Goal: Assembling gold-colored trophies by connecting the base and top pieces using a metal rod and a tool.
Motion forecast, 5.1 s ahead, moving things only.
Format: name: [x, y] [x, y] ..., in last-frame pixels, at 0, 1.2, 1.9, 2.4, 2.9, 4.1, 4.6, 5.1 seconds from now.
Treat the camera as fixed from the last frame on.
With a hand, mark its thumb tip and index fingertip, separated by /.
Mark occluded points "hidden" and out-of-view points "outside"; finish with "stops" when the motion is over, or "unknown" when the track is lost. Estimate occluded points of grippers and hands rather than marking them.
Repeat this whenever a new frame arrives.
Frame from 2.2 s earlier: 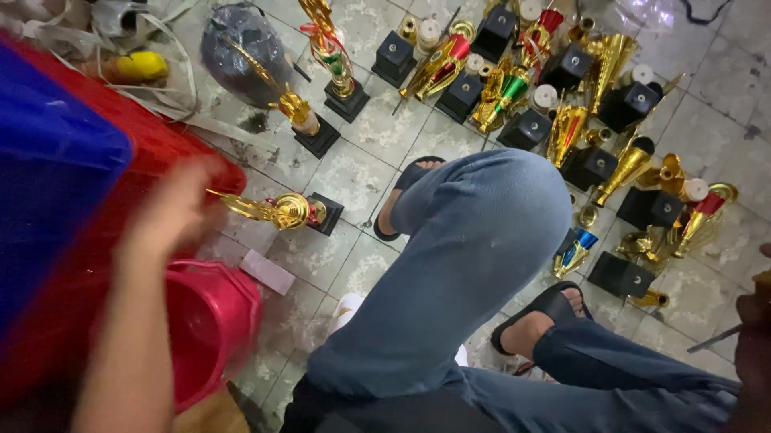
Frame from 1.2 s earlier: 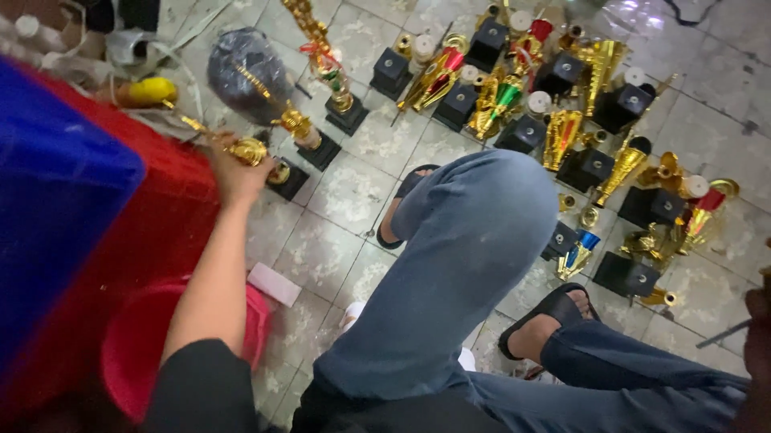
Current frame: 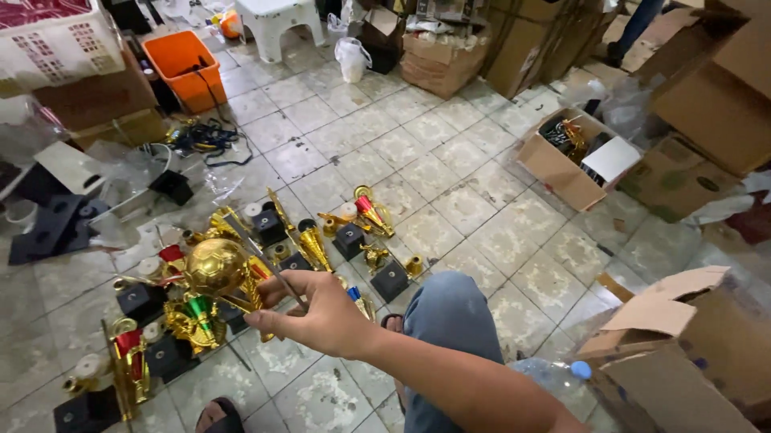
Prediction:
gold soccer ball trophy topper: [224, 273] [117, 342] [35, 367] [24, 369] [48, 353] [92, 343] hidden hidden
long threaded metal rod: [289, 289] [233, 336] [244, 381] [248, 380] [256, 375] [279, 397] [254, 399] [270, 396]
left hand: [68, 389]/[74, 361] [134, 363]/[182, 347] [66, 371]/[105, 358] [77, 367]/[93, 349] [109, 364]/[112, 335] [158, 358]/[155, 326] unknown
right hand: [257, 321]/[259, 297] [227, 356]/[210, 358] [240, 386]/[206, 377] [245, 393]/[213, 375] [246, 379]/[231, 385] [229, 362]/[226, 382] [202, 385]/[201, 404] [213, 378]/[213, 400]

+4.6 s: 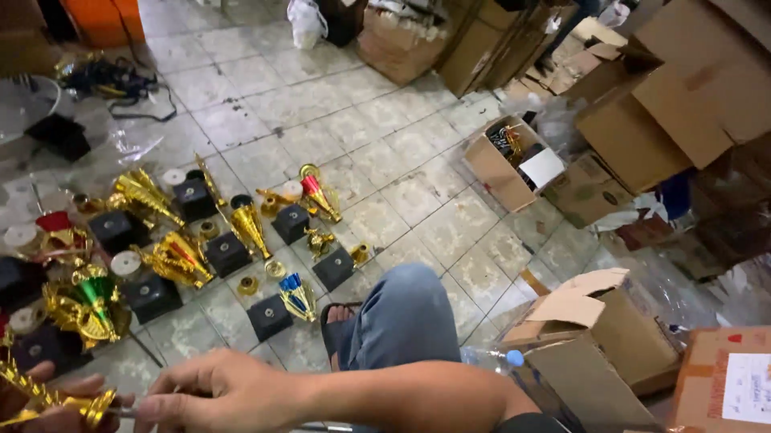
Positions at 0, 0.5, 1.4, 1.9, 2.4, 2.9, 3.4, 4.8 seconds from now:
gold soccer ball trophy topper: hidden hidden [34, 358] [27, 359] [28, 359] [36, 357] [35, 357] [52, 349]
long threaded metal rod: [217, 420] [237, 418] [264, 432] [259, 429] outside outside [262, 431] outside
right hand: [153, 409]/[150, 428] [168, 401]/[166, 425] [196, 387]/[192, 398] [194, 390]/[198, 401] [196, 378]/[193, 409] [198, 384]/[194, 400] [197, 400]/[203, 389] [193, 397]/[193, 408]

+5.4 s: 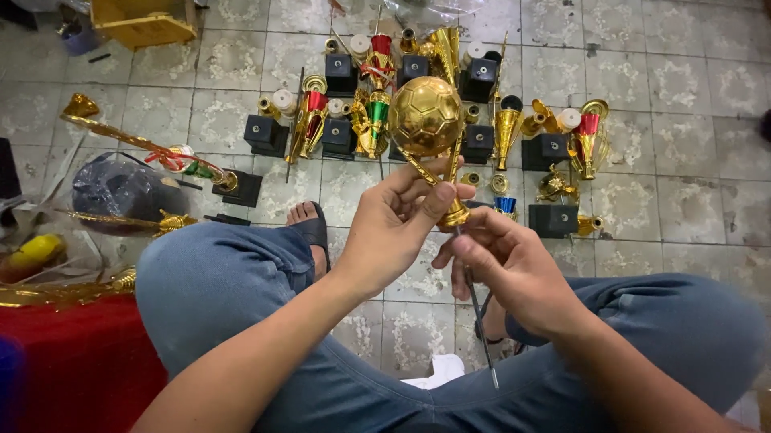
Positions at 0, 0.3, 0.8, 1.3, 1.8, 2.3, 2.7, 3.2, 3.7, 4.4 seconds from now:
gold soccer ball trophy topper: [429, 130] [422, 132] [426, 130] [418, 141] [430, 133] [411, 139] [412, 134] [422, 142] [409, 145] [432, 152]
long threaded metal rod: [477, 308] [492, 305] [498, 323] [500, 322] [501, 321] [526, 324] [504, 312] [472, 239] hidden hidden
left hand: [449, 195]/[455, 166] [449, 194]/[452, 171] [447, 190]/[462, 166] [457, 197]/[450, 184] [450, 191]/[467, 169] [432, 179]/[457, 168] [435, 182]/[452, 167] [471, 196]/[440, 189] [469, 191]/[444, 189] [477, 200]/[456, 178]
right hand: [461, 246]/[450, 246] [459, 243]/[458, 246] [477, 231]/[452, 258] [458, 241]/[457, 235] [479, 230]/[455, 257] [480, 222]/[431, 258] [467, 229]/[439, 253] [457, 236]/[453, 236] [471, 229]/[453, 239] [465, 240]/[471, 241]

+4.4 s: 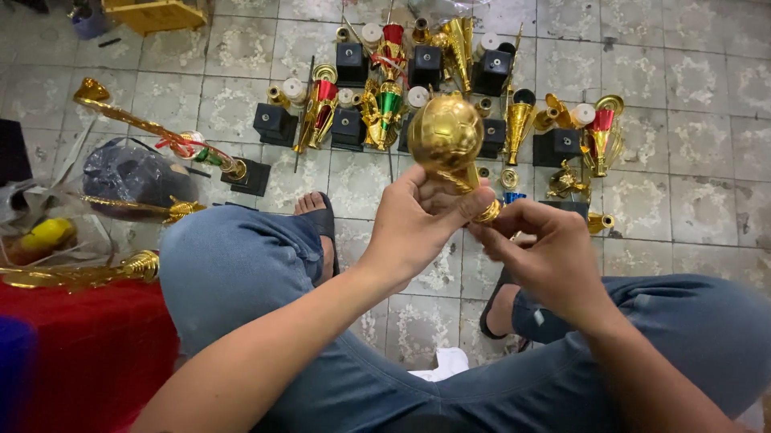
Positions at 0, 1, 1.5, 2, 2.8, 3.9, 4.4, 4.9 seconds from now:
gold soccer ball trophy topper: [449, 144] [444, 122] [454, 121] [457, 121] [434, 113] hidden hidden hidden
long threaded metal rod: hidden [508, 295] [495, 290] [487, 295] hidden hidden hidden hidden
left hand: [495, 194]/[472, 172] [469, 168]/[464, 156] [468, 173]/[473, 153] [468, 174]/[472, 154] [435, 148]/[452, 151] unknown
right hand: [478, 235]/[484, 236] [471, 240]/[472, 221] [478, 227]/[465, 215] [473, 229]/[455, 223] [530, 197]/[509, 189] [510, 200]/[526, 191] [509, 194]/[516, 191] [513, 174]/[516, 184]

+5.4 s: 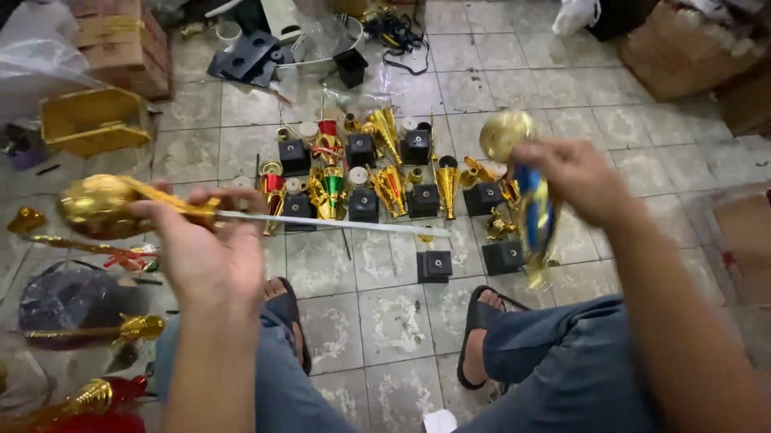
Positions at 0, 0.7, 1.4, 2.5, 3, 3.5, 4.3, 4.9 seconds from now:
gold soccer ball trophy topper: [114, 207] [88, 238] [350, 242] [252, 182] [246, 178] [264, 179] [245, 170] [180, 159]
long threaded metal rod: [331, 224] [321, 217] [468, 207] [416, 210] [438, 223] [463, 250] [439, 272] [392, 260]
round gold cup lid: [507, 136] [463, 204] [429, 214] [356, 195] [334, 194] [329, 198] [311, 201] [316, 213]
blue and gold trophy cup: [534, 216] [468, 280] [462, 295] [427, 373] hidden hidden [493, 330] [520, 312]
left hand: [133, 207]/[164, 183] [100, 239]/[116, 200] [402, 230]/[391, 179] [331, 194]/[340, 174] [299, 184]/[328, 171] [294, 189]/[323, 175] [279, 190]/[301, 177] [281, 200]/[308, 193]
right hand: [522, 151]/[513, 169] [462, 234]/[453, 237] [431, 238]/[421, 249] [426, 310]/[414, 301] unknown

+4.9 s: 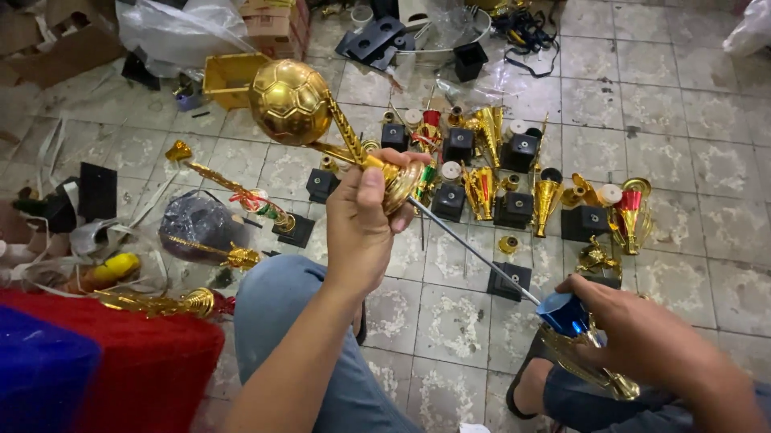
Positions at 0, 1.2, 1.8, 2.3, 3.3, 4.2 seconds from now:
gold soccer ball trophy topper: [304, 114] [482, 186] [439, 151] [413, 129] [416, 96] [332, 64]
long threaded metal rod: [467, 247] [504, 326] [477, 297] [478, 261] [496, 237] [431, 213]
round gold cup lid: [402, 188] [499, 272] [465, 255] [454, 220] [509, 256] [530, 279]
blue and gold trophy cup: [578, 337] [526, 292] [505, 275] [456, 351] [473, 343] [473, 343]
left hand: [378, 168]/[402, 167] [510, 266]/[504, 245] [466, 203]/[456, 216] [439, 181]/[453, 186] [503, 231]/[519, 222] [418, 179]/[435, 181]
right hand: [583, 358]/[568, 299] [524, 278]/[502, 261] [492, 252]/[491, 225] [456, 338]/[474, 327] [514, 283]/[496, 288] [531, 262]/[511, 267]

